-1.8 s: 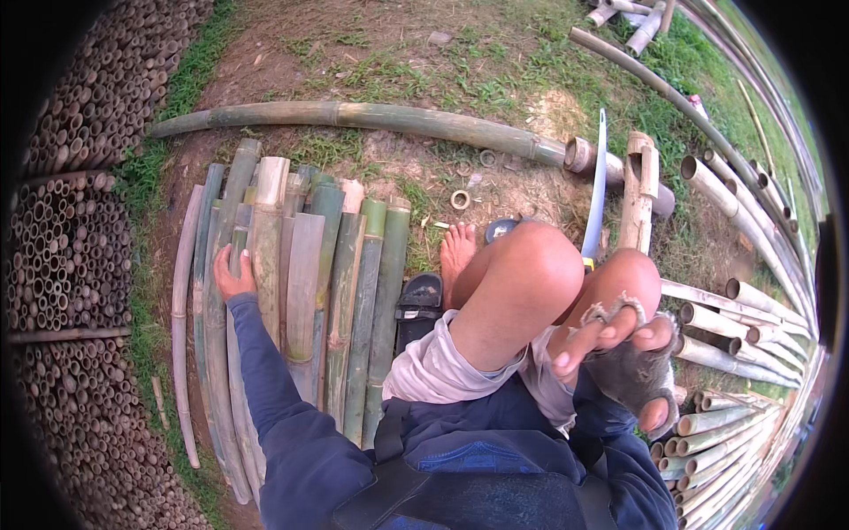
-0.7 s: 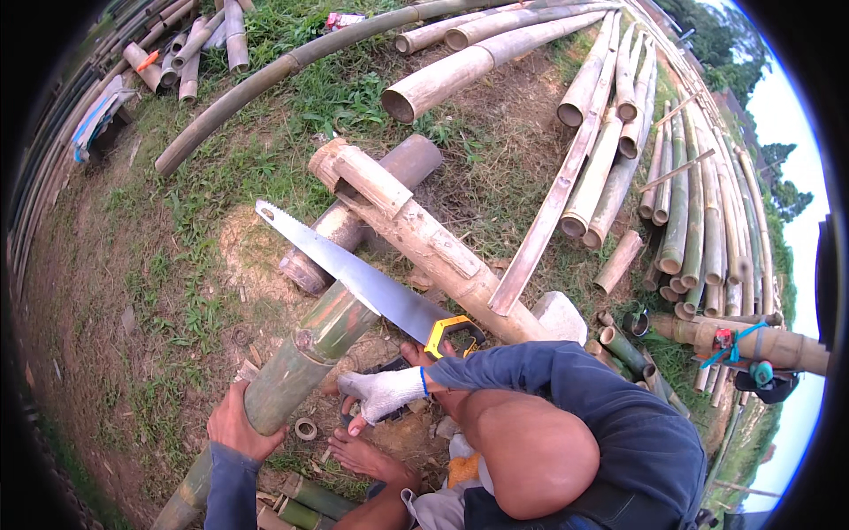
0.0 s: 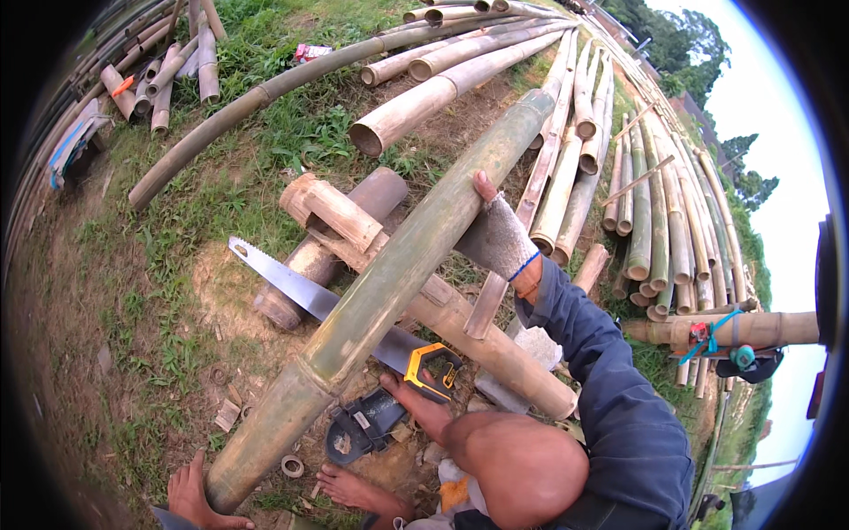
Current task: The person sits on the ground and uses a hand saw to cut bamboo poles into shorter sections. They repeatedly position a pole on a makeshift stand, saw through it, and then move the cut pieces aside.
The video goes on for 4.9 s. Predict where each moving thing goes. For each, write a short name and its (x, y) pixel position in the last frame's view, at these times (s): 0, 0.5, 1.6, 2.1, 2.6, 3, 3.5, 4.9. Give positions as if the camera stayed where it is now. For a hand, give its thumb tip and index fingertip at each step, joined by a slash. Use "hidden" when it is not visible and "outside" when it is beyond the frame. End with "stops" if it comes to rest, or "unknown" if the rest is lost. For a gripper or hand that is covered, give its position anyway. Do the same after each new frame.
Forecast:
long green bamboo pole: (391, 281) (405, 229) (392, 246) (391, 252) (381, 265) (386, 256) (404, 235) (385, 228)
split bamboo strip: (541, 172) (541, 172) (541, 172) (541, 172) (513, 240) (514, 233) (522, 218) (455, 229)
left hand: (252, 527)/(199, 452) (303, 428)/(266, 380) (285, 437)/(246, 396) (306, 421)/(265, 358) (283, 468)/(218, 427) (213, 489)/(214, 453) (221, 444)/(232, 427) (384, 315)/(368, 267)
right hand: (482, 171)/(448, 182) (494, 161)/(482, 174) (475, 148)/(463, 158) (512, 287)/(532, 275) (523, 254)/(498, 252) (545, 241)/(509, 229) (506, 237)/(506, 247) (430, 219)/(426, 216)

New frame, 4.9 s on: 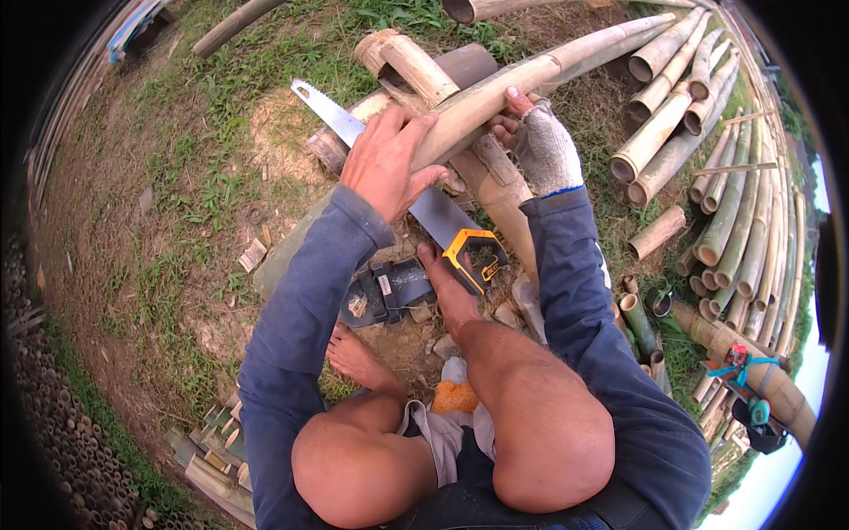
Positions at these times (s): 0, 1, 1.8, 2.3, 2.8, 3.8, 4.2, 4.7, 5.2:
split bamboo strip: (531, 76) (567, 54) (554, 62) (559, 64) (557, 66) (559, 60) (605, 76) (618, 71) (684, 147)
hand saw with yellow and black handle: (422, 201) (417, 194) (542, 341) (508, 324) (486, 293) (406, 242) (397, 243) (390, 240) (408, 254)
left hand: (437, 172)/(432, 116) (401, 167)/(386, 119) (396, 166)/(382, 112) (393, 171)/(382, 114) (394, 175)/(384, 112) (386, 160)/(373, 115) (474, 158)/(445, 116) (465, 151)/(434, 115) (574, 186)/(568, 131)
right hand: (513, 93)/(510, 92) (475, 292)/(467, 261) (642, 410)/(644, 398) (552, 411)/(563, 399) (549, 402)/(565, 385) (493, 357)/(503, 324) (482, 372)/(477, 334) (486, 369)/(480, 332) (483, 361)/(480, 325)

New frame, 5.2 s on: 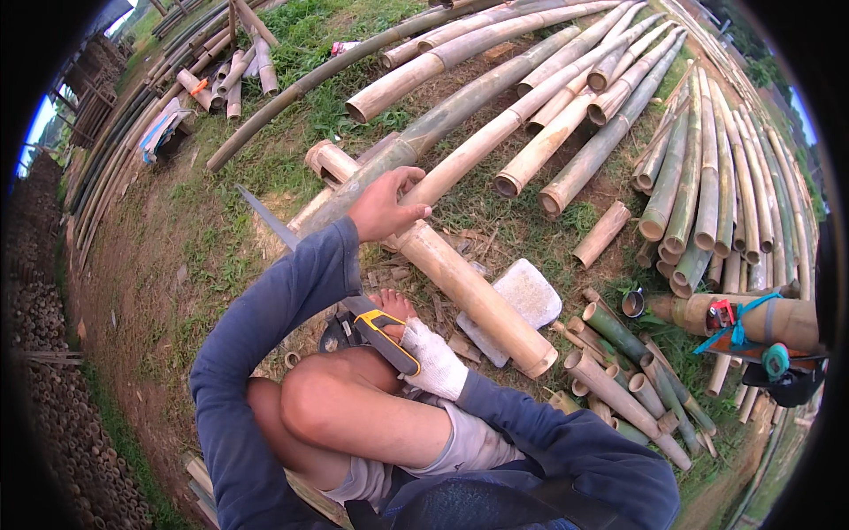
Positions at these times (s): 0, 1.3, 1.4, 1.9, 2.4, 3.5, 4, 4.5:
long green bamboo pole: (411, 143) (391, 163) (391, 163) (397, 163) (391, 167) stops
split bamboo strip: (491, 135) (477, 168) stops
hand saw with yellow and black handle: (348, 294) (348, 252) (338, 244) (332, 241) (340, 254) (355, 260) (382, 283) (389, 288)
left hand: (427, 210)/(419, 174) (308, 281)/(285, 249) stops
right hand: (398, 363)/(385, 330) (408, 310)/(407, 284) (403, 308)/(405, 279) (392, 298)/(392, 272) (403, 309)/(398, 280) (425, 321)/(416, 289) (455, 356)/(457, 321) (469, 356)/(456, 328)

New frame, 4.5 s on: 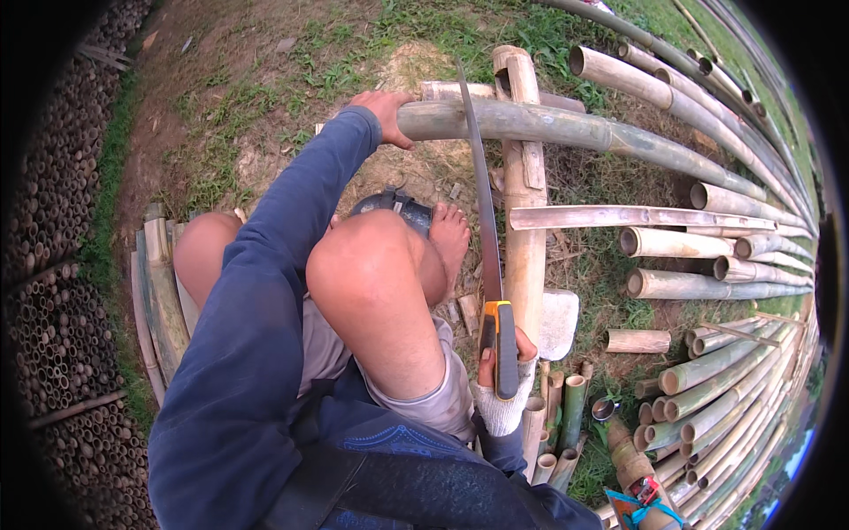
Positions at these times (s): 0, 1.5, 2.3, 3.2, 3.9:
hand saw with yellow and black handle: (487, 225) (474, 138) (482, 216) (480, 212) (480, 225)
right hand: (492, 342)/(510, 314) (475, 231)/(494, 207) (482, 332)/(507, 303) (469, 278)/(495, 252) (479, 326)/(502, 299)

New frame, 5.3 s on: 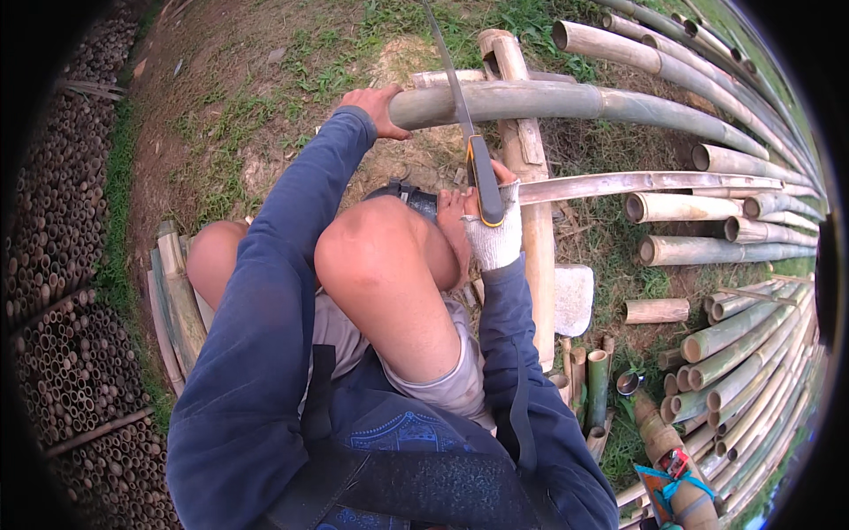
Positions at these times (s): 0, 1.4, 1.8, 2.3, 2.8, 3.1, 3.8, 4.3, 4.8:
hand saw with yellow and black handle: (460, 106) (484, 203) (480, 199) (474, 166) (462, 124) (475, 178) (462, 112) (463, 124) (471, 156)
right hand: (474, 209)/(492, 182) (501, 310)/(514, 278) (491, 302)/(506, 276) (483, 266)/(501, 238) (475, 225)/(492, 199) (489, 276)/(506, 245) (481, 195)/(495, 170) (480, 215)/(494, 185) (480, 241)/(499, 206)

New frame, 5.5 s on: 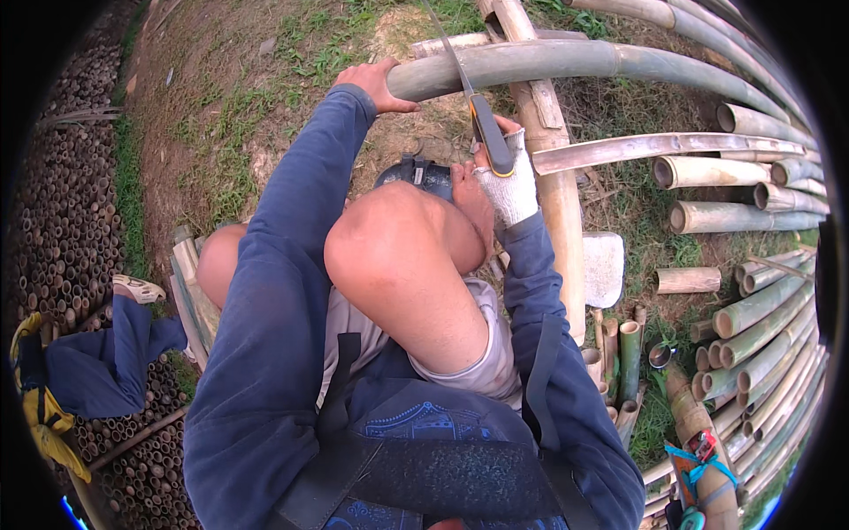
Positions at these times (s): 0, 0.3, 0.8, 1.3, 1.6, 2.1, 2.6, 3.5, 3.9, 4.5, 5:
hand saw with yellow and black handle: (463, 77) (496, 198) (490, 175) (466, 110) (490, 186) (496, 202) (478, 132) (483, 160) (484, 156) (475, 132) (469, 113)
right hand: (484, 169)/(495, 136) (515, 299)/(530, 270) (509, 278)/(523, 248) (480, 201)/(494, 171) (509, 286)/(524, 256) (511, 308)/(526, 278) (496, 225)/(507, 200) (501, 265)/(516, 234) (498, 258)/(514, 227) (484, 226)/(500, 193) (475, 189)/(489, 162)

